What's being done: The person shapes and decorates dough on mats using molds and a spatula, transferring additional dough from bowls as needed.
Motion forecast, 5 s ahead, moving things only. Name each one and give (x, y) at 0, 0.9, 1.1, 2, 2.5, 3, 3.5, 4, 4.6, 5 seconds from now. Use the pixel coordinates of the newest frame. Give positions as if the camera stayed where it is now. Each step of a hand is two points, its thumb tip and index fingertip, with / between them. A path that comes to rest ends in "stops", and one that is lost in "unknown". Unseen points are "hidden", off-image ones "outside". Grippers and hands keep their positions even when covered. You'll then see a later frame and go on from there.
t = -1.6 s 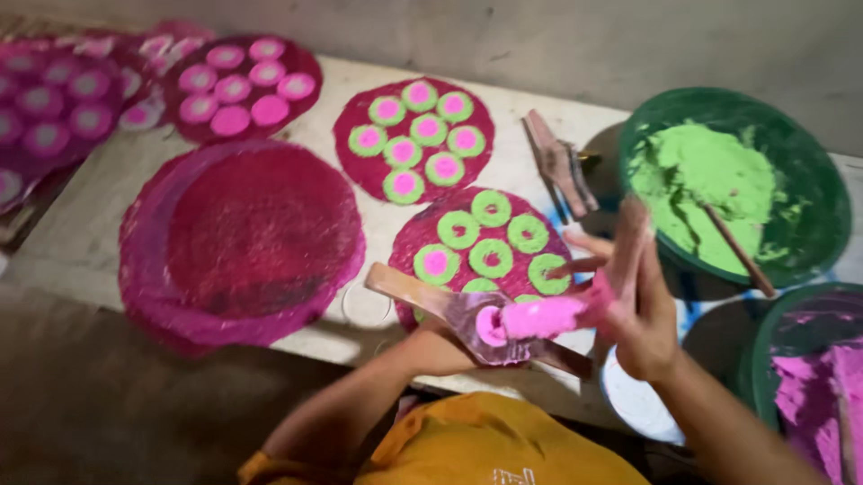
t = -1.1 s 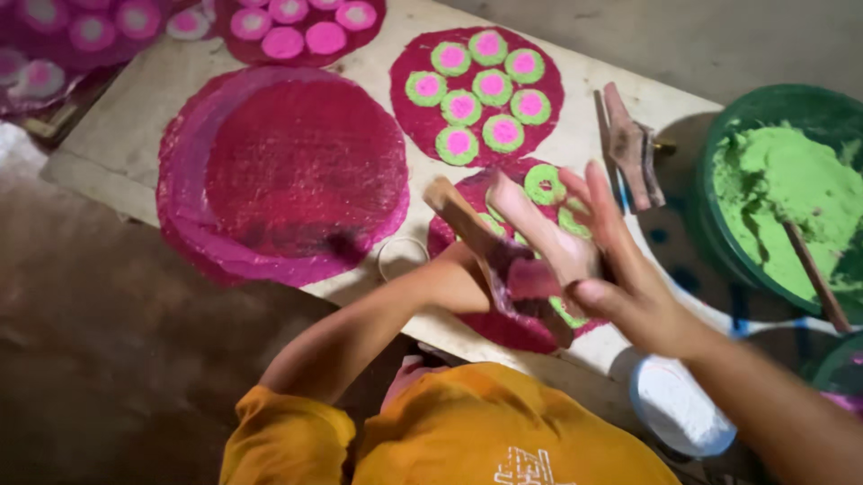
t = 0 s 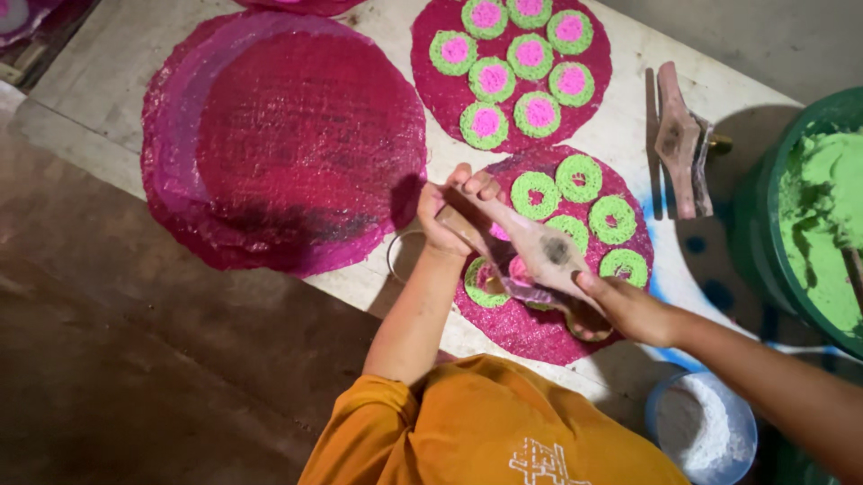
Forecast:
wooden press with brass nozzle for pink dough: (537, 261) (583, 265) (590, 262) (610, 218) (584, 170) (555, 165) (652, 276) (641, 287) (682, 254) (673, 250)
left hand: (434, 185)/(458, 183) (505, 168)/(532, 184) (516, 161)/(542, 176) (537, 114)/(556, 131) (504, 55)/(526, 73) (484, 59)/(506, 77) (579, 143)/(644, 149) (591, 200)/(600, 225) (636, 162)/(648, 184) (622, 154)/(632, 176)
right hand: (581, 274)/(573, 318) (636, 295)/(611, 323) (639, 287)/(627, 328) (651, 235)/(640, 275) (631, 184)/(622, 223) (598, 179)/(591, 206) (729, 289)/(681, 337) (699, 320)/(687, 348) (747, 283)/(727, 313) (728, 266)/(713, 287)

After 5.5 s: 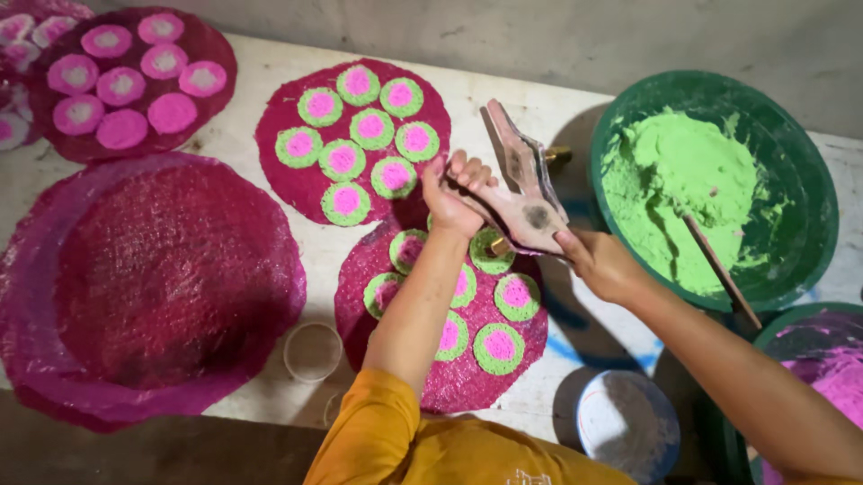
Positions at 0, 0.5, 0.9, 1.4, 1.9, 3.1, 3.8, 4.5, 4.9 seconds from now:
wooden press with brass nozzle for pink dough: (527, 221) (505, 212) (473, 188) (450, 192) (119, 292) (136, 293) stops
wooden press with brass nozzle for green dough: (522, 162) (522, 162) (522, 162) (522, 162) (522, 162) (522, 162) (504, 172) (594, 304) (614, 327)
left hand: (439, 155)/(453, 174) (425, 151)/(439, 170) (386, 128)/(401, 145) (357, 118)/(375, 140) outside (351, 260)/(348, 249) (340, 272)/(360, 253) (348, 261)/(364, 241) (347, 261)/(364, 241)
right hand: (560, 235)/(568, 260) (536, 223)/(545, 240) (502, 199)/(514, 216) (476, 203)/(480, 221) (539, 240)/(532, 228) (545, 300)/(554, 298) (514, 214)/(549, 185) (607, 328)/(631, 318) (578, 301)/(583, 293)

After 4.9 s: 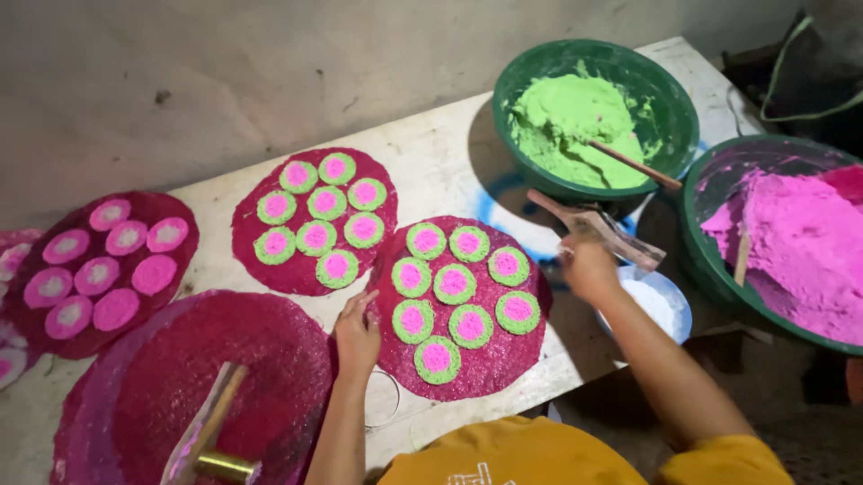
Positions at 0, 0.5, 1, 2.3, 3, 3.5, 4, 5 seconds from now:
wooden press with brass nozzle for pink dough: (202, 434) (202, 434) (202, 434) (182, 421) (623, 223) (629, 227) (408, 389) (255, 403)
round red mat with green dough rings: (457, 307) (465, 311) (416, 190) (435, 175) stops
empty round red mesh mat: (218, 391) (218, 391) (218, 391) (218, 391) (365, 283) (481, 293) (487, 305) (487, 305)
left hand: (370, 313)/(375, 290) (374, 317)/(379, 278) (333, 191)/(337, 161) outside (374, 314)/(339, 280) (397, 333)/(365, 316) (435, 391)/(406, 368) (369, 388)/(363, 383)
right hand: (570, 251)/(570, 244) (542, 260)/(545, 257) (476, 133)/(481, 133) (252, 389)/(239, 383) (627, 305)/(628, 288) (650, 305)/(656, 289) (521, 385)/(503, 349) (633, 266)/(613, 260)

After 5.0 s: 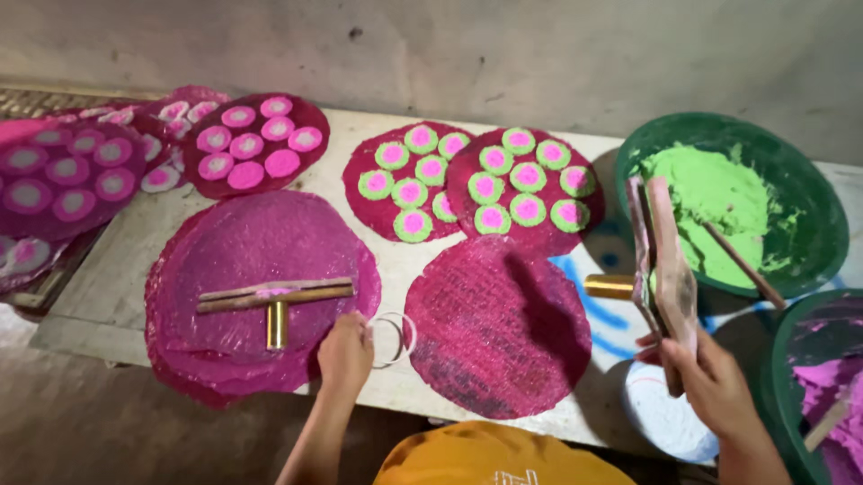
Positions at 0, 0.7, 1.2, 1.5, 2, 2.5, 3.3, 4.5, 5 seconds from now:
wooden press with brass nozzle for green dough: (661, 280) (621, 420) (614, 380) (628, 326) (483, 286) (476, 286) (553, 289) (438, 270) (423, 266)
thin white ring mold: (386, 342) (465, 351) stops
long wooden spatula for green dough: (743, 264) (743, 264) (743, 264) (743, 264) (732, 214) (712, 235) (661, 289) (512, 314) (511, 317)
left hand: (374, 330)/(372, 324) (593, 340)/(603, 295) (502, 337)/(514, 308) (533, 346)/(575, 340) (482, 319)/(484, 313) (465, 308)/(460, 300) (557, 300)/(549, 255) (457, 280)/(447, 265) (439, 273)/(420, 232)
right hand: (668, 340)/(652, 326) (684, 444)/(693, 393) (709, 430)/(723, 425) (766, 322)/(761, 302) (740, 225)/(739, 213) (687, 209)/(688, 210) (679, 294)/(651, 281) (553, 345)/(516, 299) (537, 327)/(531, 338)

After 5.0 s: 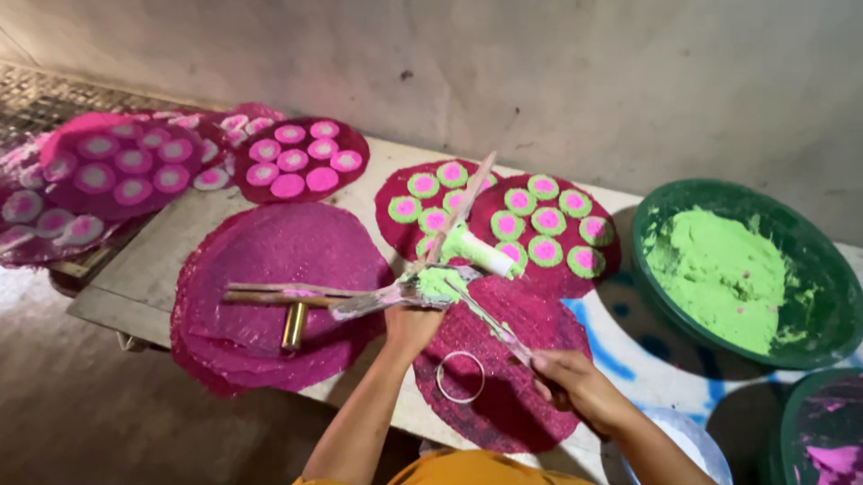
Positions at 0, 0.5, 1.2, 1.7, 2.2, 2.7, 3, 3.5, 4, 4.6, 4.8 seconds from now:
wooden press with brass nozzle for green dough: (434, 276) (428, 261) (467, 301) (471, 321) (440, 288) (621, 379) (603, 392) (483, 425) (477, 357) (493, 365) (476, 365)
long wooden spatula for green dough: (512, 342) (488, 333) (543, 319) (584, 342) (731, 282) (724, 301) stops
left hand: (448, 290)/(436, 250) (435, 276)/(427, 242) (467, 298)/(460, 251) (473, 340)/(470, 309) (460, 304)/(450, 284) (597, 402)/(600, 368) (566, 407)/(555, 370) (497, 451)/(495, 405) (444, 389)/(466, 347) (397, 311)/(418, 308) (387, 312)/(404, 314)
right hand: (536, 355)/(530, 366) (515, 352)/(503, 315) (551, 337)/(519, 320) (599, 358)/(567, 322) (782, 332)/(751, 280) (745, 323)/(719, 268) (743, 405)/(786, 353) (520, 453)/(523, 437) (551, 401)/(509, 395) (541, 371)/(542, 415) (513, 374)/(537, 422)

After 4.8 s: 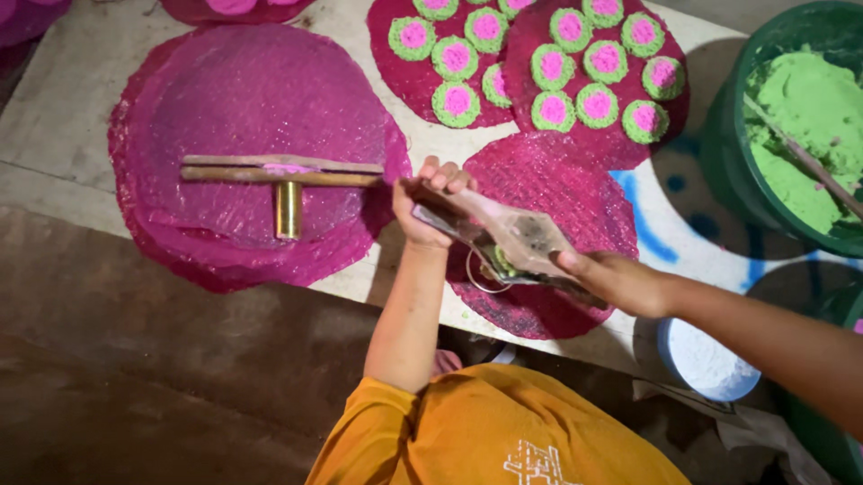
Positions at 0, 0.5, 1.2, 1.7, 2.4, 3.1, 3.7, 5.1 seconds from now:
wooden press with brass nozzle for green dough: (518, 245) (525, 237) (552, 255) (673, 266) (574, 239) (492, 196) (487, 183) (664, 238)
thin white ring mold: (488, 268) (488, 268) (488, 268) (498, 268) (506, 208) stops
left hand: (401, 179)/(425, 181) (418, 178)/(441, 179) (460, 183)/(491, 178) (494, 296)/(495, 217) (488, 170)/(509, 137) (393, 140)/(412, 147) (397, 123)/(411, 134) (600, 277)/(617, 195)
right hand: (563, 255)/(577, 299) (566, 254)/(589, 289) (613, 273)/(611, 314) (751, 322)/(640, 313) (639, 261)/(590, 288) (532, 199)/(557, 245) (526, 194)/(538, 224) (682, 308)/(663, 311)

